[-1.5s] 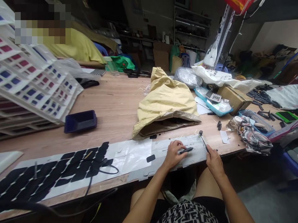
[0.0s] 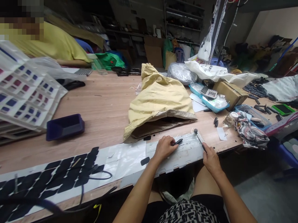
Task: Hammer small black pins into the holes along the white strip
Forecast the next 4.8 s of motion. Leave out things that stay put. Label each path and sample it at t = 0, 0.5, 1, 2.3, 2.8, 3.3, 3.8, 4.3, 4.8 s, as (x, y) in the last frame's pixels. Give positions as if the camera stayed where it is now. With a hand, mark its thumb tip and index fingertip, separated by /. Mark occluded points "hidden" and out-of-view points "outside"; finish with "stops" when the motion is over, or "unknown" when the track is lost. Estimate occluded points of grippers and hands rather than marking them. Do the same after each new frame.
small hammer with black grip: (201, 142) (202, 149) (189, 150) (205, 145) (205, 145) (204, 145) (205, 145) (192, 149) (190, 149)
black plastic clip: hidden hidden hidden hidden hidden (167, 126) (181, 140) stops
left hand: (176, 144)/(174, 144) (178, 144)/(178, 141) (178, 144)/(179, 141) (182, 178)/(183, 170) (167, 118)/(165, 119) (169, 127)/(167, 129) (179, 143)/(178, 141) stops
right hand: (205, 152)/(203, 143) (205, 161)/(204, 151) (195, 161)/(192, 151) (207, 154)/(206, 145) (207, 155)/(206, 146) (207, 154)/(206, 146) (208, 155)/(206, 146) (197, 160)/(195, 150) (196, 160)/(192, 150)

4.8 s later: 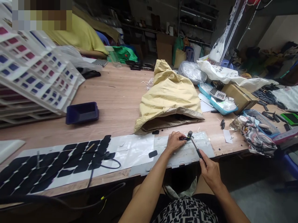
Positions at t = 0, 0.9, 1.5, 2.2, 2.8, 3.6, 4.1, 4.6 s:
small hammer with black grip: (197, 148) (209, 145) (210, 145) (209, 145) (209, 146) (198, 148) (195, 151) (210, 145)
left hand: (185, 140)/(186, 138) (186, 145)/(186, 142) (182, 183)/(186, 179) (179, 116)/(175, 116) (184, 140)/(184, 137) stops
right hand: (202, 159)/(198, 149) (211, 155)/(211, 147) (212, 155)/(211, 147) (212, 155)/(211, 147) (211, 155)/(211, 147) (202, 160)/(200, 150) (199, 162)/(196, 152) (212, 155)/(211, 147)

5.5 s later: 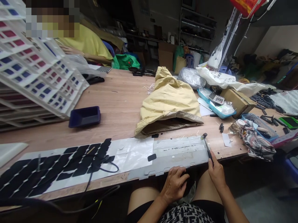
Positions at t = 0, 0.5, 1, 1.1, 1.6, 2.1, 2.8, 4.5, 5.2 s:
small hammer with black grip: (208, 150) (208, 150) (208, 150) (208, 150) (207, 150) (195, 152) (204, 148) (205, 149) (205, 150)
black plastic clip: hidden hidden hidden (176, 120) (183, 142) (183, 142) (183, 142) hidden hidden
left hand: (184, 182)/(189, 179) (179, 122)/(179, 123) (181, 119)/(178, 119) (180, 122)/(178, 122) (183, 144)/(183, 141) (183, 144)/(183, 142) (183, 144)/(184, 142) (172, 121)/(171, 124) (183, 144)/(183, 142)
right hand: (210, 159)/(210, 151) (210, 159)/(209, 151) (210, 160)/(209, 151) (210, 160)/(209, 151) (210, 160)/(209, 151) (200, 163)/(198, 153) (207, 158)/(206, 150) stops

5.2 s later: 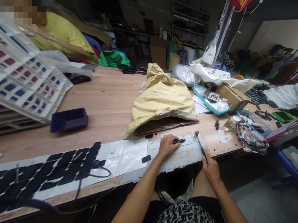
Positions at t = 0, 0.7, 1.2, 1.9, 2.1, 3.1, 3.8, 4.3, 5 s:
small hammer with black grip: (202, 147) (192, 151) (190, 151) (203, 145) (203, 144) (204, 145) (203, 145) (205, 145) (192, 152)
black plastic clip: (179, 141) (178, 141) (177, 141) (178, 140) (178, 168) hidden hidden hidden hidden
black plastic clip: hidden hidden hidden hidden hidden hidden (175, 126) (181, 142) (178, 142)
left hand: (179, 143)/(179, 141) (179, 143)/(179, 141) (179, 143)/(179, 141) (179, 143)/(179, 141) (179, 167)/(180, 164) (176, 120)/(175, 121) (177, 128)/(174, 127) (180, 143)/(180, 141) (180, 143)/(180, 141)
right hand: (205, 157)/(204, 149) (197, 161)/(195, 152) (195, 162)/(192, 152) (207, 154)/(206, 146) (206, 154)/(205, 146) (206, 154)/(207, 146) (206, 156)/(207, 148) (208, 154)/(207, 149) (197, 161)/(195, 153)

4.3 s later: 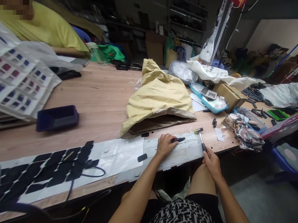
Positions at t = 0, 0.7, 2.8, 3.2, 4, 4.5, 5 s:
small hammer with black grip: (203, 142) (189, 149) (200, 145) (200, 145) (201, 146) (200, 146) (189, 150)
black plastic clip: hidden hidden hidden hidden (173, 135) (178, 139) (176, 139)
right hand: (205, 151)/(205, 146) (194, 158)/(192, 151) (203, 155)/(203, 146) (203, 155)/(203, 146) (203, 154)/(203, 147) (203, 156)/(202, 149) (195, 160)/(193, 152)

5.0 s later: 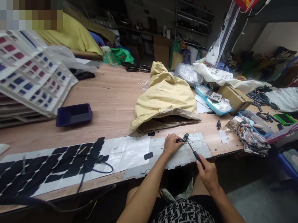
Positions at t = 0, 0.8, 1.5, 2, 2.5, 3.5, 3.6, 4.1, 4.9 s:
small hammer with black grip: (194, 151) (205, 148) (206, 148) (204, 148) (206, 150) (198, 149) (198, 149) (193, 151) (205, 145)
black plastic clip: (181, 140) (183, 141) (180, 168) hidden hidden hidden hidden hidden hidden
black plastic clip: hidden hidden hidden hidden hidden (182, 141) (183, 140) (180, 140) (181, 169)
left hand: (183, 142)/(183, 140) (183, 143)/(182, 141) (183, 164)/(183, 160) (165, 116)/(159, 114) (166, 125)/(163, 129) (182, 143)/(181, 141) (182, 143)/(181, 141) (182, 142)/(181, 141) (181, 169)/(181, 167)
right hand: (200, 161)/(198, 154) (208, 159)/(207, 151) (208, 158)/(208, 150) (207, 158)/(207, 150) (208, 159)/(207, 151) (203, 160)/(201, 151) (202, 160)/(201, 151) (199, 161)/(196, 153) (208, 155)/(208, 148)

